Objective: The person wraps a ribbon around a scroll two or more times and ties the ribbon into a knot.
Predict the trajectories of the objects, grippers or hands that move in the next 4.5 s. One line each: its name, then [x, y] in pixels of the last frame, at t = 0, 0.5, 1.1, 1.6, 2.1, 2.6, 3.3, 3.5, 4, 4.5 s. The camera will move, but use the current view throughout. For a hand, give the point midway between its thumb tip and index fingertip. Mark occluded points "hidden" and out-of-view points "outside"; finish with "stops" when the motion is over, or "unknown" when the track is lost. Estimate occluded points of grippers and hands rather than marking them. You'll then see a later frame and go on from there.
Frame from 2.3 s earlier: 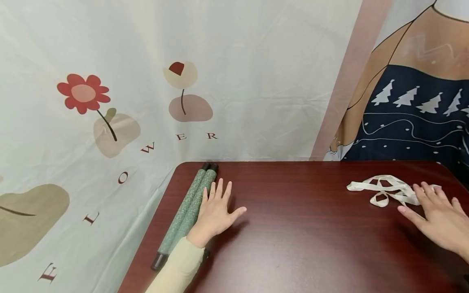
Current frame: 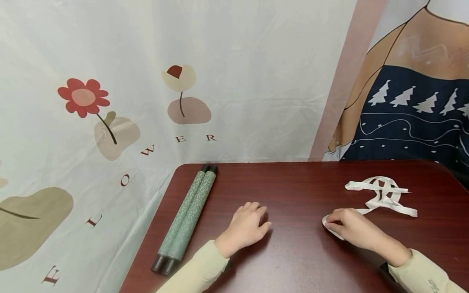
white ribbon: [384, 198] [369, 202] [362, 203] [357, 204] [321, 218] [327, 226] [334, 218] [334, 217] [341, 218] [346, 220]
left hand: [262, 216] [266, 218] [273, 224] [268, 227] [256, 225] [245, 225] [232, 224] [229, 223] [219, 222] [214, 222]
right hand: [320, 227] [296, 228] [299, 222] [312, 215] [326, 220] [348, 224] [370, 216] [380, 213] [406, 217] [421, 223]

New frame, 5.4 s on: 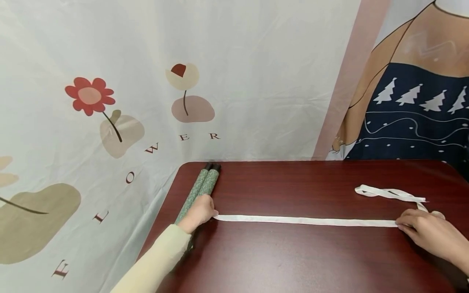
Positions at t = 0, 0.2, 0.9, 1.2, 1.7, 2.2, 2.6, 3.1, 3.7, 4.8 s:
white ribbon: [344, 222] [344, 222] [344, 222] [345, 222] [345, 222] [344, 222] [345, 222] [341, 221] [335, 220] [334, 221]
green rolled scroll: [191, 210] [191, 210] [191, 210] [192, 212] [192, 212] [193, 208] [210, 206] [237, 208] [271, 214] [286, 220]
left hand: [208, 214] [203, 203] [195, 191] [194, 193] [194, 202] [192, 196] [206, 190] [231, 186] [261, 194] [279, 201]
right hand: [394, 229] [393, 230] [392, 230] [392, 229] [392, 229] [392, 229] [392, 228] [387, 227] [377, 226] [372, 228]

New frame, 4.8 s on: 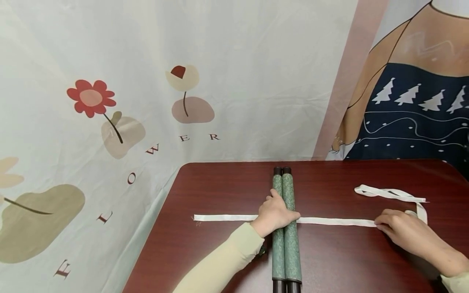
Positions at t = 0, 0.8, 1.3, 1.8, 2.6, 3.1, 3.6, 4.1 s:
white ribbon: [333, 221] [332, 221] [332, 221] [332, 221] [324, 221] [316, 220] [312, 219] [307, 218]
left hand: [279, 201] [276, 199] [263, 213] [256, 219] [227, 202] [205, 197] [194, 195] [180, 194]
right hand: [371, 228] [371, 228] [371, 229] [372, 229] [380, 230] [384, 228] [392, 229] [397, 228]

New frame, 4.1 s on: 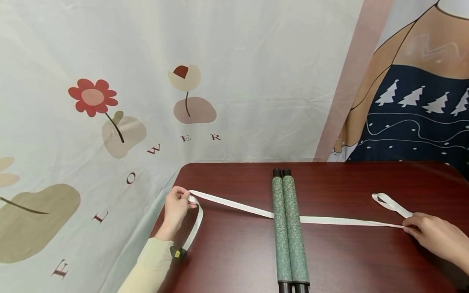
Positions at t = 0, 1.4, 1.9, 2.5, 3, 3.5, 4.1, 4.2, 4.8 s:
left hand: [181, 194] [171, 198] [202, 205] [240, 216] [240, 216] [241, 216] [248, 211] [249, 210] [254, 206]
right hand: [400, 231] [416, 230] [392, 225] [366, 224] [366, 221] [363, 217] [344, 206] [342, 207] [327, 197]

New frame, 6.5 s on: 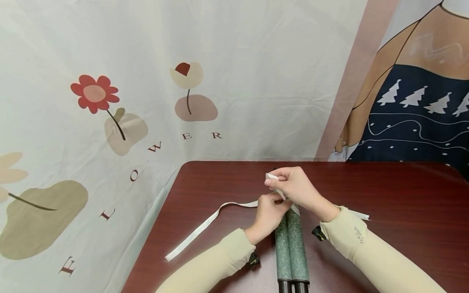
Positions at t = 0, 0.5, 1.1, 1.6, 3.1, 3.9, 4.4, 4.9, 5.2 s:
left hand: [286, 203] [283, 204] [280, 204] [279, 203] [276, 198] [279, 197] [279, 196] [283, 195] [284, 195]
right hand: [260, 181] [274, 182] [280, 203] [284, 206] unknown

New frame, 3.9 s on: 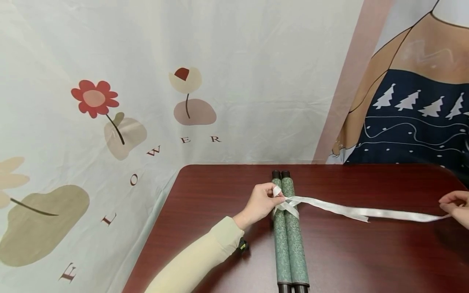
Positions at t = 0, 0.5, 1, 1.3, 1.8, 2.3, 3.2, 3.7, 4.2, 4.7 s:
white ribbon: [295, 202] [293, 203] [293, 204] [290, 205] [284, 203] [284, 203] [287, 203] stops
left hand: [278, 199] [278, 199] [282, 198] [283, 198] [283, 197] [281, 193] [280, 209] [284, 207] [281, 207] [279, 209]
right hand: [438, 203] [391, 199] [310, 207] [287, 207] [281, 208] [282, 204] [283, 206] stops

